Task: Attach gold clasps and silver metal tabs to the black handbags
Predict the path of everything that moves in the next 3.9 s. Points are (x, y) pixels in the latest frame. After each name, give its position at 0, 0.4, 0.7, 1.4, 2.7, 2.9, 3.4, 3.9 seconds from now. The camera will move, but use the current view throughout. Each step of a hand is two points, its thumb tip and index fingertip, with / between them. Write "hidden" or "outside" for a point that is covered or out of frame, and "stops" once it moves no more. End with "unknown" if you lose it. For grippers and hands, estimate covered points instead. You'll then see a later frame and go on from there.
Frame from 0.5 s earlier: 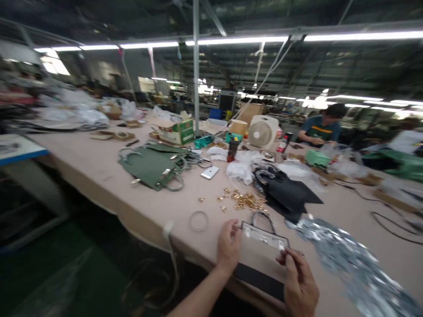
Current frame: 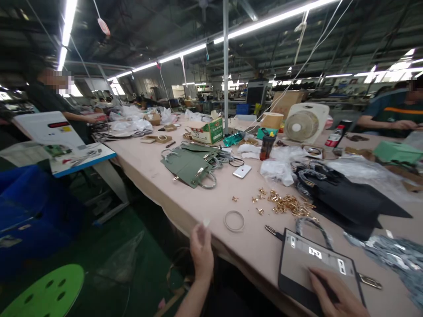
strip of beige tape: (204, 227) (205, 237) (205, 238) (238, 263) (309, 290) (311, 294) (317, 304) (316, 306)
left hand: (206, 230)/(202, 224) (205, 221)/(206, 223) (199, 222)/(201, 224) (232, 229)/(232, 233) (292, 287)/(335, 259) (298, 294)/(349, 272) unknown
right hand: (313, 286)/(310, 275) (311, 282)/(309, 272) (308, 274)/(306, 267) (244, 273)/(243, 279) (321, 303)/(312, 286) (319, 298)/(312, 297) (330, 311)/(320, 311) (323, 316)/(316, 307)

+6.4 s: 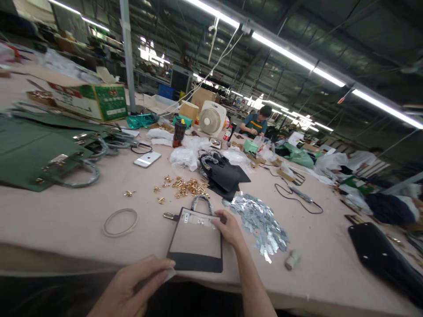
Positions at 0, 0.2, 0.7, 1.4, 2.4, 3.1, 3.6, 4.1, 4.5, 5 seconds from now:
strip of beige tape: (169, 276) (171, 266) (167, 269) (167, 282) (159, 285) (151, 287) (155, 279) (153, 270) (148, 272) (154, 282)
left hand: (167, 274)/(174, 264) (166, 268)/(175, 248) (160, 266)/(170, 229) (166, 272)/(173, 276) (162, 278)/(165, 288) (158, 271)/(163, 282) (155, 270)/(163, 267) (147, 268)/(155, 230) (140, 282)/(158, 237) (148, 285)/(159, 287)
right hand: (214, 221)/(215, 214) (215, 216)/(215, 217) (189, 253)/(186, 239) (172, 272)/(169, 277) (209, 216)/(207, 219) (202, 217)/(200, 219) (203, 213)/(201, 213) (208, 212)/(211, 206) (158, 279)/(150, 267) (157, 282)/(152, 287)

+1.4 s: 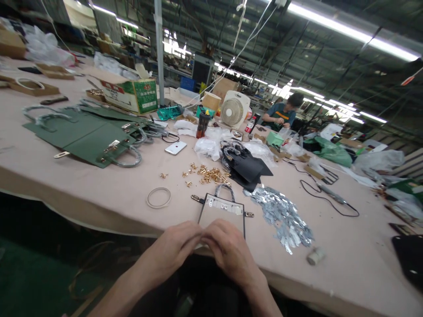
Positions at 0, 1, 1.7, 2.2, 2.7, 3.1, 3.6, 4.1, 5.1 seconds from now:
strip of beige tape: (201, 246) (194, 247) (187, 247) (188, 243) (190, 234) (188, 234) (193, 242) (176, 240) (164, 237)
left hand: (200, 238)/(205, 242) (197, 241)/(198, 250) (193, 236)/(195, 246) (189, 236)/(194, 236) (186, 231)/(189, 205) (183, 239)/(193, 209) (189, 243)/(195, 247) (179, 232)/(180, 240) (165, 230)/(169, 234)
right hand: (205, 238)/(202, 242) (231, 201)/(230, 203) (224, 202)/(222, 203) (225, 199)/(223, 199) (230, 198)/(232, 193) (197, 240)/(190, 230) (195, 242)/(192, 245) (218, 212)/(214, 214) (212, 198)/(214, 192)

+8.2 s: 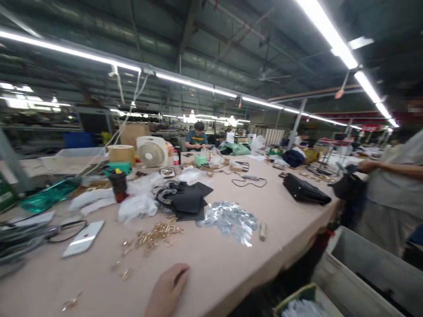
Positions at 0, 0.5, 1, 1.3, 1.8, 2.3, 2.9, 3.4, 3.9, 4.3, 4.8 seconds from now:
black handbag panel with handle: (187, 199) (187, 199) (188, 199) (202, 220) (202, 304) (199, 306) (190, 316) (197, 316) (196, 311) (194, 305) (193, 298)
small gold clasp: hidden hidden hidden hidden hidden hidden hidden (166, 242) (165, 242) (186, 260) (185, 260)
left hand: (187, 272)/(190, 272) (188, 273)/(191, 274) (184, 280)/(189, 276) (182, 266)/(185, 262) (176, 291)/(171, 273) (168, 309)/(167, 295) (167, 310)/(167, 296) (174, 303)/(174, 291) (176, 299)/(170, 301) (174, 290)/(171, 295) (165, 283)/(162, 276)

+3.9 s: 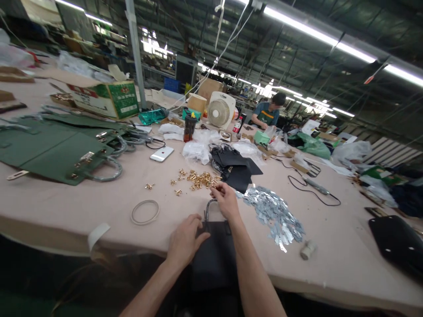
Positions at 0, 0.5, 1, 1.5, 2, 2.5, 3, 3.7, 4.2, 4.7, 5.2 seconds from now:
black handbag panel with handle: (215, 254) (216, 248) (216, 242) (217, 239) (216, 240) (215, 243) (228, 242) (209, 239) (208, 236) (211, 251) (212, 248)
small gold clasp: (212, 189) (223, 214) (223, 214) (212, 220) (211, 221) (207, 222) (207, 223) hidden hidden hidden hidden
small gold clasp: hidden hidden hidden hidden hidden hidden hidden hidden hidden (214, 189) (234, 210)
left hand: (206, 234)/(201, 231) (207, 227)/(204, 229) (203, 218)/(200, 210) (204, 215)/(204, 209) (203, 216)/(204, 211) (203, 218)/(204, 212) (203, 216)/(204, 213) (193, 226)/(199, 228) (192, 227)/(199, 228) (196, 226)/(200, 226) (198, 218)/(196, 214)
right hand: (212, 189)/(212, 189) (226, 214)/(227, 215) (224, 215)/(224, 214) (212, 223)/(213, 223) (210, 225)/(210, 222) (209, 224)/(206, 222) (208, 227)/(205, 220) (206, 189)/(207, 187) (209, 189)/(207, 189) (212, 199)/(213, 197) (235, 210)/(234, 211)

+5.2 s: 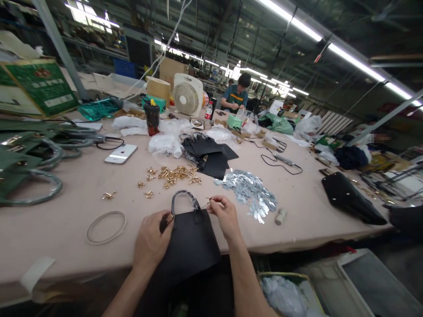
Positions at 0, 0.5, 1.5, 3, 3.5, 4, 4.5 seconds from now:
black handbag panel with handle: (188, 247) (187, 251) (188, 247) (190, 248) (193, 246) (206, 246) (204, 243)
small gold clasp: (210, 200) (207, 219) hidden (203, 216) (209, 218) (230, 217) (225, 214)
left hand: (172, 218)/(171, 214) (199, 211)/(204, 209) (231, 212)/(219, 212) (203, 230)/(196, 212) (207, 232)/(201, 213) (184, 204)/(189, 195) (190, 209)/(190, 202)
right hand: (211, 200)/(211, 201) (208, 221)/(207, 220) (206, 227)/(203, 223) (205, 218)/(203, 215) (209, 224)/(218, 204) (231, 220)/(234, 208) (227, 218)/(231, 208)

